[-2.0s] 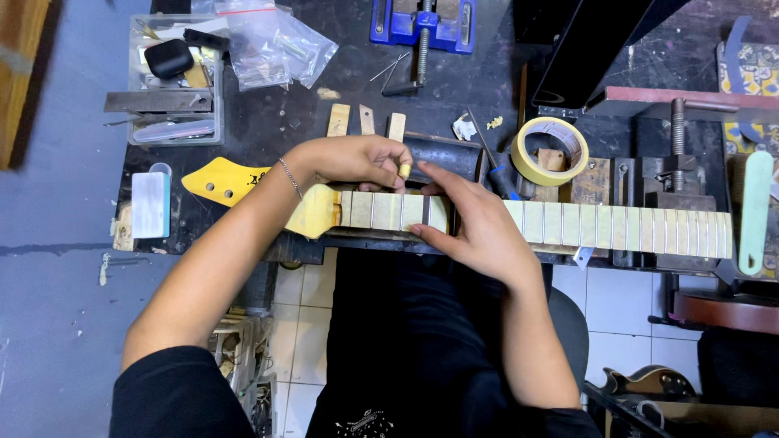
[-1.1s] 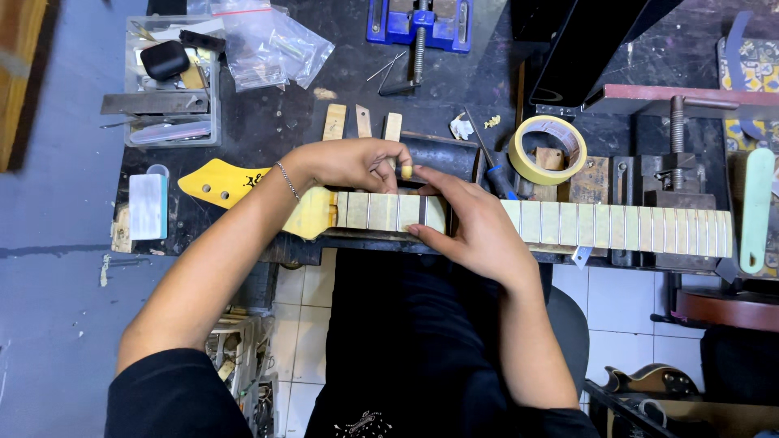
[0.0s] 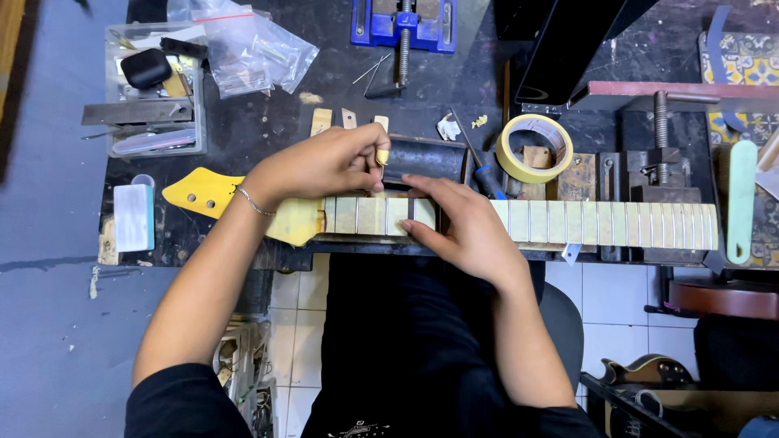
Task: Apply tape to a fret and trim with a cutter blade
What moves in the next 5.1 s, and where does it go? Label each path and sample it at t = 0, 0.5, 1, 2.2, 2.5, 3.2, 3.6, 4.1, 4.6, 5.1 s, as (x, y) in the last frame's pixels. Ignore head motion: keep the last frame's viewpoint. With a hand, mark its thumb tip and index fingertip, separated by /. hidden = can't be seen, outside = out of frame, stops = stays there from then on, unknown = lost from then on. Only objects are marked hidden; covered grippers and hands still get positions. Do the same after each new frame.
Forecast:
strip of yellow masking tape: (380, 212) (382, 226) (375, 255) (455, 247) (479, 229) (494, 234) (493, 218) stops
left hand: (376, 188)/(383, 168) (377, 222)/(387, 215) (384, 293)/(377, 293) (453, 239)/(453, 223) (477, 210)/(486, 190) (475, 222)/(471, 201) (486, 194)/(492, 178) (488, 189)/(492, 175) (491, 195)/(496, 175) (486, 193)/(489, 177)
right hand: (407, 224)/(402, 179) (389, 237)/(388, 205) (379, 254)/(376, 248) (442, 274)/(455, 252) (462, 259)/(484, 244) (501, 262)/(523, 250) (485, 249)/(506, 244) (484, 248)/(502, 247) stops

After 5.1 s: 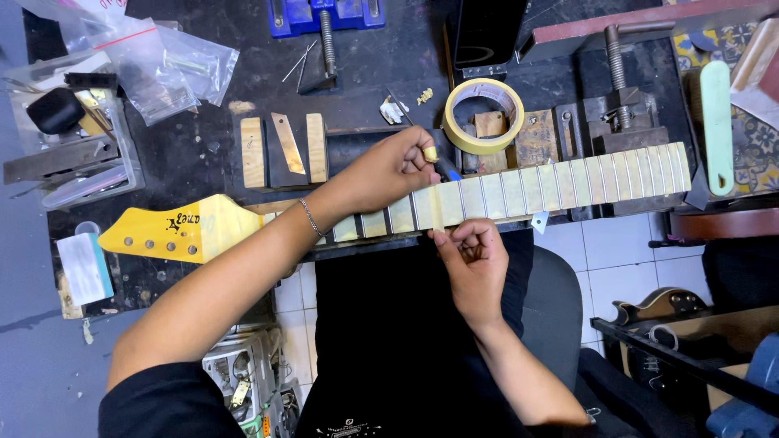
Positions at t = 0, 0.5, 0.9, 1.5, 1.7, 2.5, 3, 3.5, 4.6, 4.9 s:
left hand: (431, 179)/(433, 160) (427, 180)/(433, 159) (428, 180)/(432, 154) (427, 190)/(443, 152) (425, 190)/(443, 153) (436, 219)/(452, 168) (437, 233)/(453, 177) (423, 186)/(447, 172) (428, 178)/(428, 148) (425, 181)/(432, 150)

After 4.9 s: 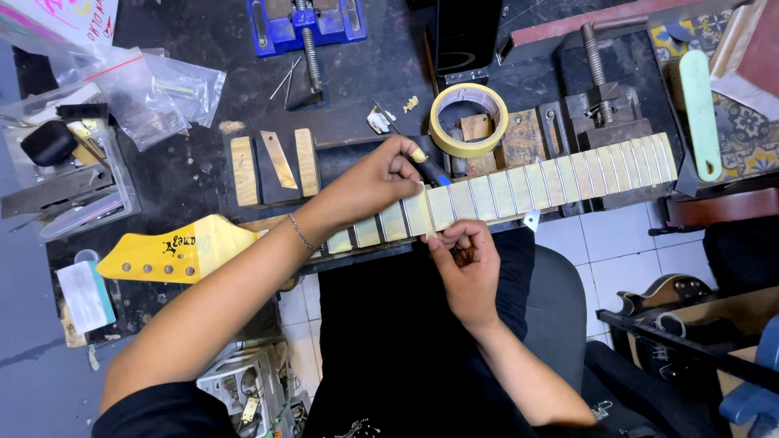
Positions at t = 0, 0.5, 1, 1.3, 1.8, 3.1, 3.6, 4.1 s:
left hand: (416, 188)/(421, 157) (416, 197)/(423, 139) (417, 195)/(435, 149) (415, 195)/(443, 155) (427, 230)/(451, 160) (431, 241)/(449, 169) (433, 230)/(457, 164) (430, 235)/(455, 166)

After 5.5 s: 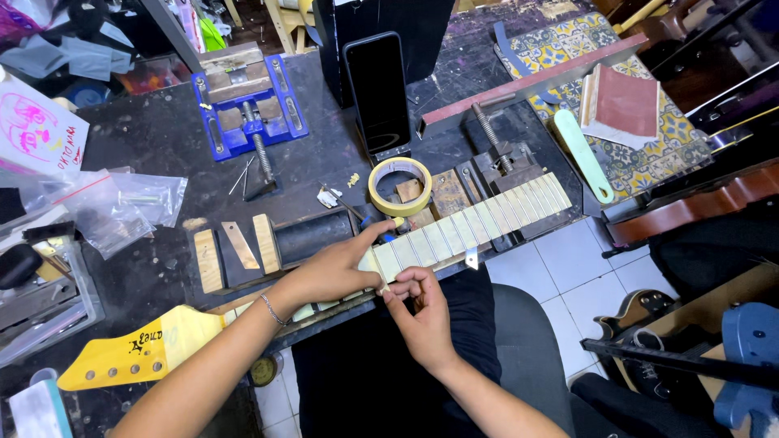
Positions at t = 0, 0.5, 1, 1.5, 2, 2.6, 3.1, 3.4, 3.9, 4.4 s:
silver cutter blade: (471, 258) (471, 258) (471, 258) (471, 258) (472, 257) (494, 283) (391, 281) (377, 265) (371, 259) (370, 259)
left hand: (376, 283)/(396, 227) (380, 285)/(396, 225) (360, 248)/(393, 229) (387, 289)/(394, 227) (378, 279)/(392, 228) (360, 249)/(384, 234) (372, 275)/(396, 245) (372, 259)/(377, 238) stops
right hand: (387, 294)/(398, 280) (387, 293)/(401, 279) (386, 294)/(400, 278) (392, 297)/(410, 266) (479, 257)/(496, 244) (506, 307)/(514, 278) (407, 304)/(409, 295) (388, 296)/(387, 276) (386, 306)/(376, 271) (385, 312)/(375, 270)

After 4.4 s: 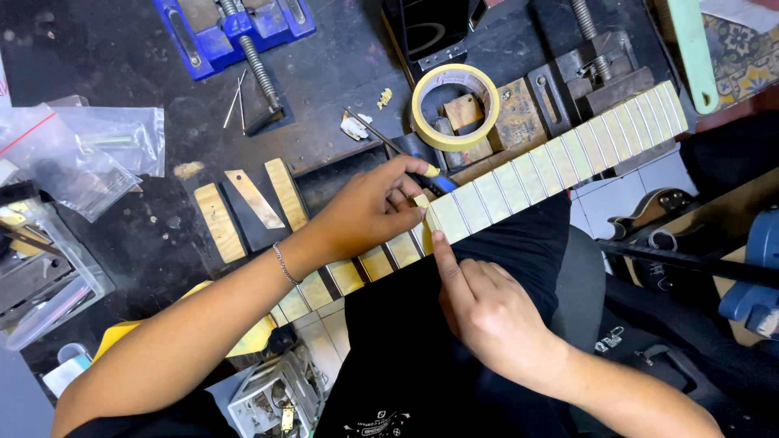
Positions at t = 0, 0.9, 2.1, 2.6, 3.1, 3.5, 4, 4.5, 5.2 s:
silver cutter blade: (432, 223) (429, 221) (435, 228) (440, 239) (449, 254) (457, 274) (508, 280) (481, 272) (435, 227)
left hand: (424, 215)/(433, 179) (422, 213)/(428, 177) (425, 216)/(430, 179) (423, 217)/(428, 179) (421, 215)/(427, 178) (422, 218)/(428, 177) (450, 239)/(479, 250) (448, 220)/(457, 203) (420, 218)/(433, 181)
right hand: (448, 280)/(439, 236) (444, 279)/(434, 233) (448, 288)/(442, 240) (452, 302)/(448, 252) (463, 314)/(455, 269) (472, 335)/(462, 289) (521, 336)/(515, 294) (497, 329)/(489, 283) (446, 271)/(434, 236)

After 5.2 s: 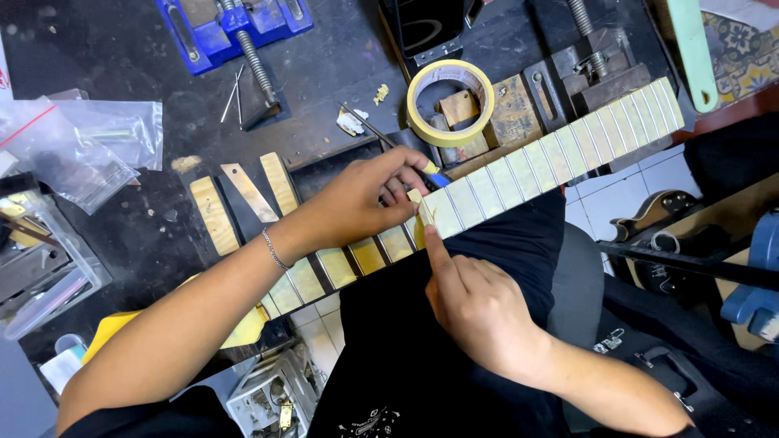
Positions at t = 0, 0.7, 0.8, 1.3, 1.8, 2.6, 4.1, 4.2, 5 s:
silver cutter blade: (426, 217) (426, 215) (427, 219) (442, 248) (443, 250) (444, 253) (461, 250) (445, 254) (444, 253)
left hand: (415, 211)/(428, 174) (414, 210)/(428, 173) (417, 210)/(429, 174) (422, 216)/(441, 176) (437, 227)/(459, 215) (430, 212)/(439, 220) (433, 222)/(447, 208) (432, 219)/(447, 207) (433, 211)/(447, 200)
right hand: (440, 264)/(428, 228) (437, 267)/(427, 227) (436, 272)/(430, 230) (455, 305)/(449, 263) (458, 301)/(452, 265) (459, 301)/(455, 271) (469, 296)/(472, 269) (457, 303)/(457, 273) (457, 299)/(457, 270)

